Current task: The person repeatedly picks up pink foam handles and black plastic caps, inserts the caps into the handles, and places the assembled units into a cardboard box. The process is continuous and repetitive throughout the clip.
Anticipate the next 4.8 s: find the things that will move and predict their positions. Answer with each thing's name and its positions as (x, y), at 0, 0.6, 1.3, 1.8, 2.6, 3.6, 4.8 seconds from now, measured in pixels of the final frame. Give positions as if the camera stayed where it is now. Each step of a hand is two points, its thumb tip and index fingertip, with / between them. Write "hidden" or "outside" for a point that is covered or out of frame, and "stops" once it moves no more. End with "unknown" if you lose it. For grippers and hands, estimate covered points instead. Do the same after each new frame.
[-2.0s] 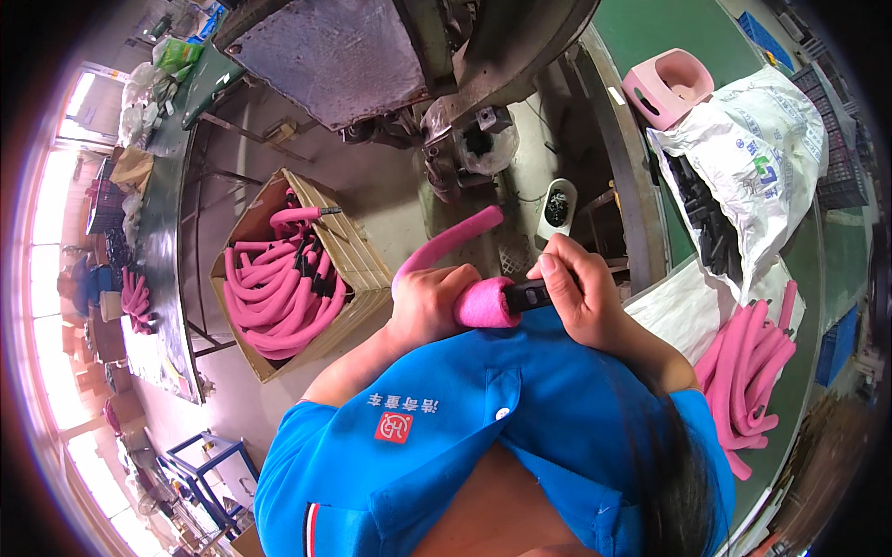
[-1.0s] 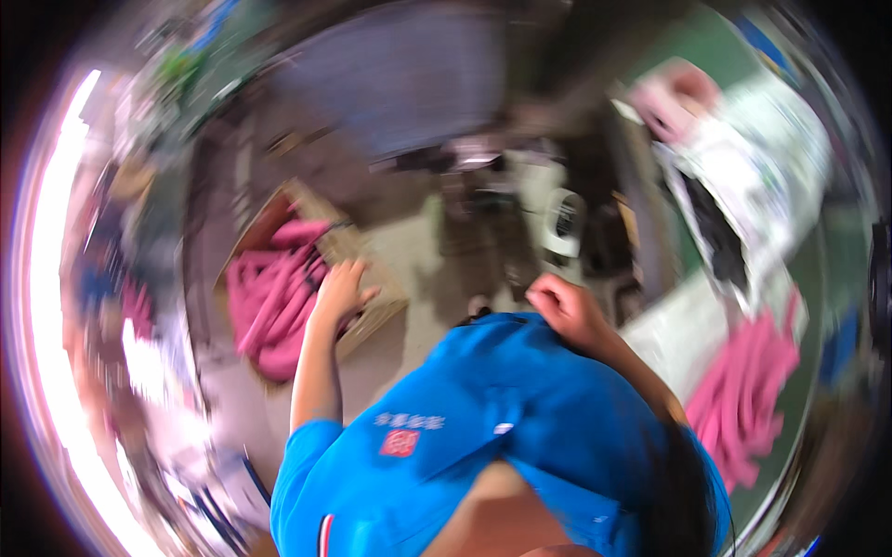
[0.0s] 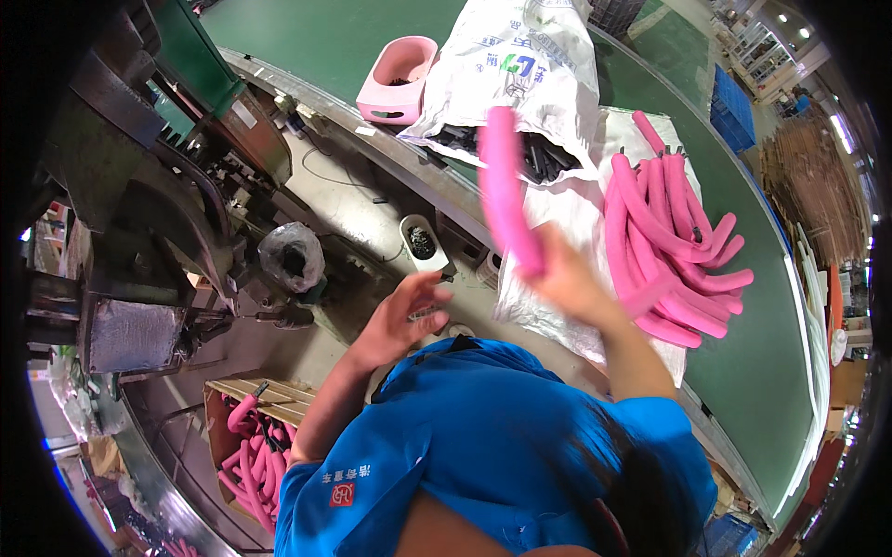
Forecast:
curved pink foam handle: (519, 237) (351, 390) (346, 385) (359, 405) (298, 369) (300, 377) (304, 434)
black plastic cap: hidden hidden (366, 259) (343, 335) (261, 302) (272, 282) (293, 354)
left hand: (444, 317)/(443, 279) (386, 417)/(352, 363) (374, 391)/(344, 377) (377, 415)/(350, 381) (306, 356)/(293, 348) (310, 352)/(303, 351) (322, 432)/(309, 412)
right hand: (520, 273)/(534, 246) (523, 168)/(530, 162) (374, 220)/(369, 237) (325, 295)/(336, 307) (237, 273)/(250, 282) (292, 229)/(293, 218) (263, 294)/(267, 294)

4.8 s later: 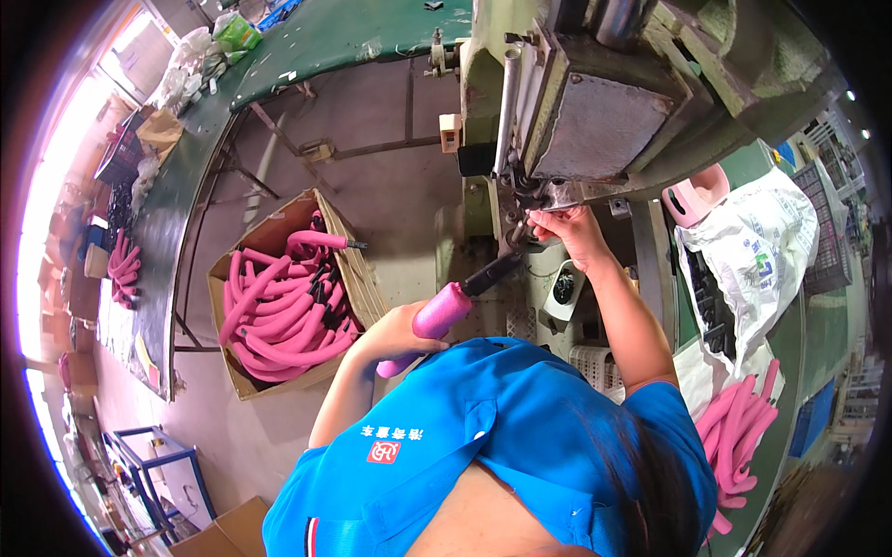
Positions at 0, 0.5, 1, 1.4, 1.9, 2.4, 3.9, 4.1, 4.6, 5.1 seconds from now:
curved pink foam handle: (421, 331) (455, 332) (473, 312) (517, 316) (619, 332) (635, 352) (649, 356) (646, 357) (591, 347) (595, 349)
black plastic cap: (493, 273) (528, 271) (590, 353) (552, 319) (630, 319) (703, 317) (689, 276) (680, 273) hidden hidden
left hand: (445, 347)/(444, 321) (481, 352)/(478, 316) (538, 352)/(539, 342) (533, 334)/(532, 303) (497, 320)/(483, 306) (729, 333)/(769, 276) (642, 374)/(676, 326) (642, 374)/(668, 309) (603, 345)/(607, 301) (608, 363)/(618, 312)
right hand: (534, 214)/(532, 216) (569, 203)/(559, 218) (613, 329)/(579, 344) (649, 300)/(612, 293) (592, 362)/(588, 334) (551, 380)/(551, 360) (656, 345)/(674, 324) (655, 335)/(668, 324) (684, 309)/(699, 307) (715, 320)/(719, 322)

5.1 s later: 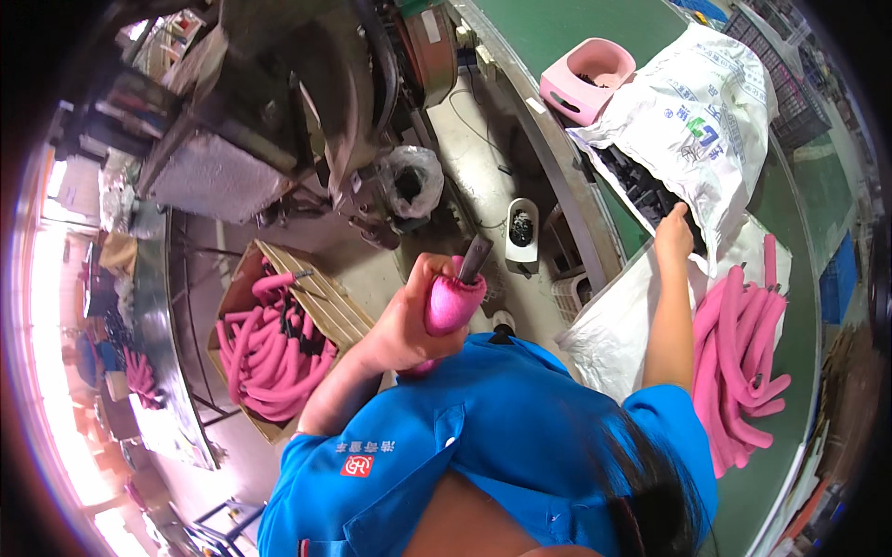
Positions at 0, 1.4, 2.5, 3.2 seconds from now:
curved pink foam handle: (439, 323) (401, 357) (393, 366) (369, 356)
black plastic cap: hidden (625, 174) (479, 295) (439, 289)
left hand: (466, 333)/(456, 274) (424, 362)/(407, 312) (459, 382)/(462, 343) (431, 361)/(436, 321)
right hand: (671, 215)/(678, 215) (617, 186)/(627, 182) (483, 324)/(449, 309) (403, 261)/(437, 273)

